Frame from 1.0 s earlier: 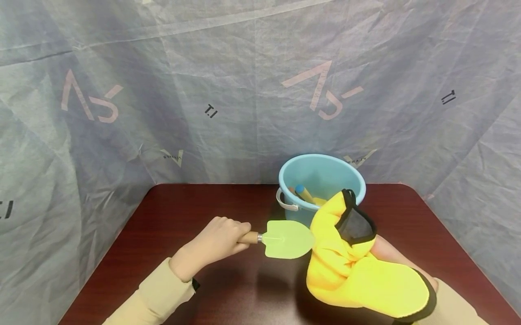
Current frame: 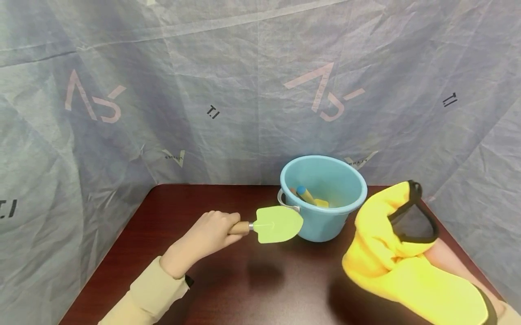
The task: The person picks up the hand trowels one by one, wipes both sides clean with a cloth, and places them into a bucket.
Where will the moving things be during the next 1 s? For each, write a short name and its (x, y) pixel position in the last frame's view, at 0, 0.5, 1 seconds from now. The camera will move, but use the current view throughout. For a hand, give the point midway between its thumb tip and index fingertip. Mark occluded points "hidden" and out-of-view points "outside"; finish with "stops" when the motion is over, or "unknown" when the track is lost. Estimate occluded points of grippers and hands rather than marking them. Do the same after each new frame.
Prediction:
light green hand trowel with wooden handle: (269, 226) (299, 190) (323, 178)
left hand: (238, 233) (269, 201) (295, 183)

